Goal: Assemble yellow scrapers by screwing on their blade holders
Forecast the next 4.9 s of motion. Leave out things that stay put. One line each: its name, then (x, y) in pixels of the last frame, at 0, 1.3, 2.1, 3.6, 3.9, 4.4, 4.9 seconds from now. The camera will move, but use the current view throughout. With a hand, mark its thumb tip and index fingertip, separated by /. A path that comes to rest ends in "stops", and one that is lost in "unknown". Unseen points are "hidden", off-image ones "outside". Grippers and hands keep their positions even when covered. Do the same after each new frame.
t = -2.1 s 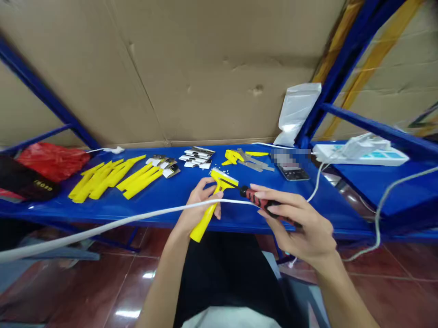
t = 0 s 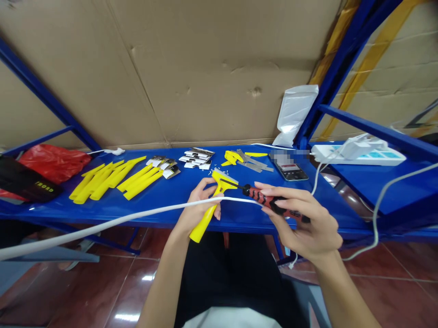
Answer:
red and black screwdriver: (266, 199) (275, 189) (269, 191) stops
right hand: (263, 210)/(273, 207) (273, 194)/(289, 179) (265, 200)/(283, 178) (264, 200)/(287, 189) (261, 202)/(285, 184) (262, 203)/(287, 187) (266, 200)/(286, 187)

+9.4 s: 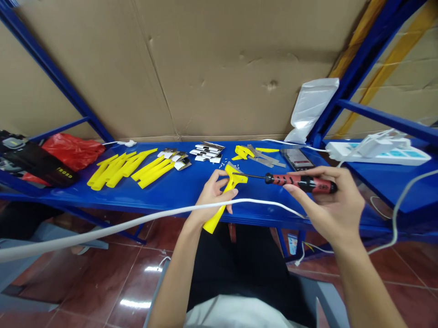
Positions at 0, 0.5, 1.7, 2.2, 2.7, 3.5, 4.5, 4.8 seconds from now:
red and black screwdriver: (290, 181) (292, 183) (301, 196) (345, 184) (335, 182) (399, 182) (359, 184) (353, 184)
yellow scraper with blade: (223, 199) (226, 199) (226, 222) (174, 275) hidden (221, 208) (220, 236) hidden
left hand: (245, 190)/(232, 179) (246, 192)/(233, 180) (245, 198)/(233, 184) (214, 192)/(201, 169) (226, 206)/(213, 178) (228, 190)/(225, 175) (218, 186)/(241, 186) (205, 186)/(206, 176)
right hand: (286, 185)/(304, 174) (284, 187)/(305, 175) (293, 206)/(300, 195) (326, 199)/(339, 173) (307, 197)/(306, 188) (331, 186)/(357, 186) (315, 196)/(328, 188) (316, 197)/(326, 190)

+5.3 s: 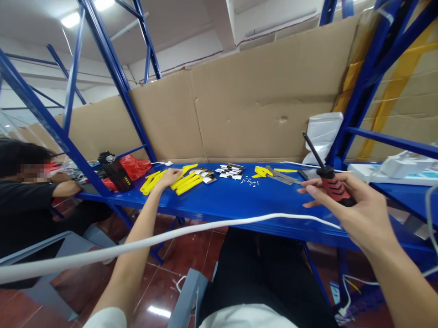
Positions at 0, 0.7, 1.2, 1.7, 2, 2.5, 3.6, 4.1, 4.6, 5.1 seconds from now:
red and black screwdriver: (328, 179) (346, 173) (336, 176) (328, 179) (296, 172) (291, 166) (262, 166) (261, 163) (263, 166) (268, 165)
yellow scraper handle: hidden (156, 180) (199, 154) (240, 168) (242, 187) (245, 191) (244, 210) stops
grey metal blade: hidden hidden hidden hidden hidden (291, 177) (249, 181) (248, 182) stops
left hand: (186, 169)/(183, 176) (173, 176)/(173, 172) (192, 162)/(198, 162) (237, 177)/(242, 177) (251, 183)/(247, 183) (252, 186)/(250, 183) (256, 187)/(255, 187) (249, 183)/(249, 186) (244, 183)/(244, 187) (246, 182)/(246, 185)
right hand: (307, 188)/(316, 184) (322, 180)/(329, 180) (317, 181)/(327, 185) (312, 184)/(326, 193) (293, 183)/(302, 179) (284, 175)/(294, 171) (248, 183)/(258, 179) (248, 172)/(256, 173) (258, 174)/(266, 170) (268, 172)/(269, 170)

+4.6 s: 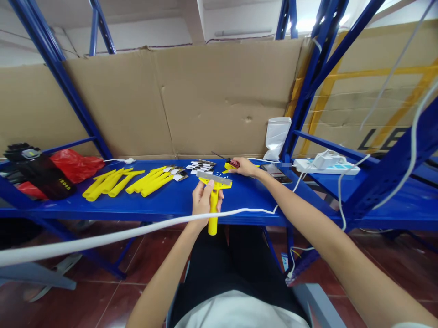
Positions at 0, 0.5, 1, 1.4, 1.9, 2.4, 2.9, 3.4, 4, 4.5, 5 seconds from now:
red and black screwdriver: (231, 162) (236, 161) (236, 160) (237, 159) (250, 146) (272, 137) (271, 175) (245, 182) (250, 183) (252, 181) (254, 181)
grey metal blade: (214, 178) (216, 177) (217, 177) (217, 177) (216, 178) (217, 177) (229, 184) (230, 187) hidden hidden (233, 185)
yellow blade holder plate: (230, 167) (234, 167) (233, 167) (232, 166) (237, 153) (246, 139) (243, 174) (228, 184) (231, 183) stops
left hand: (215, 179)/(215, 184) (217, 179)/(217, 182) (217, 178)/(217, 181) (217, 179)/(216, 182) (217, 178)/(217, 181) (218, 177)/(218, 181) (230, 183)/(230, 187) (234, 188)/(232, 189) stops
right hand: (227, 170)/(234, 167) (236, 168)/(237, 166) (234, 168)/(238, 167) (236, 167)/(238, 164) (234, 151)/(243, 149) (249, 140)/(256, 142) (248, 180)/(252, 184) (231, 189)/(233, 190) (235, 189)/(237, 190) (236, 187)/(237, 183) (237, 186)/(241, 184)

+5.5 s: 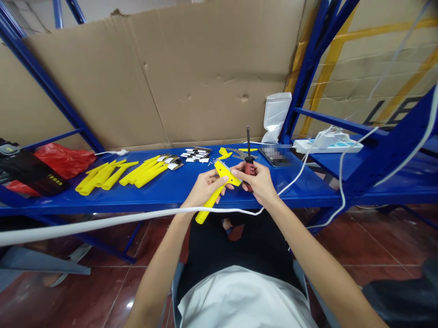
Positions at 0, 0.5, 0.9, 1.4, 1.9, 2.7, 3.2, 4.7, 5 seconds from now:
red and black screwdriver: (249, 164) (250, 164) (251, 143) (226, 155) (229, 150) (225, 150) (217, 149) (225, 150) (227, 144)
yellow scraper handle: (212, 198) (213, 196) (193, 179) (181, 175) (200, 183) (206, 190) (204, 187) (205, 187) (207, 192)
grey metal blade: (228, 169) (228, 167) (191, 148) (176, 143) hidden hidden hidden hidden hidden
yellow blade holder plate: (227, 173) (225, 171) (191, 155) (176, 150) (201, 157) (206, 163) (204, 162) (205, 161) (215, 167)
left hand: (230, 177)/(230, 175) (228, 175)/(228, 174) (197, 157)/(195, 160) (182, 154)/(181, 156) (205, 160)/(204, 161) (214, 164)/(214, 165) (210, 163)/(210, 164) (210, 161)/(209, 164) (220, 168)/(219, 170)
right hand: (232, 171)/(236, 169) (233, 168)/(237, 170) (235, 145)/(240, 154) (221, 168)/(227, 161) (221, 160)/(232, 154) (213, 166)/(229, 158) (210, 165)/(221, 157) (218, 163)/(226, 157) (215, 157)/(227, 150)

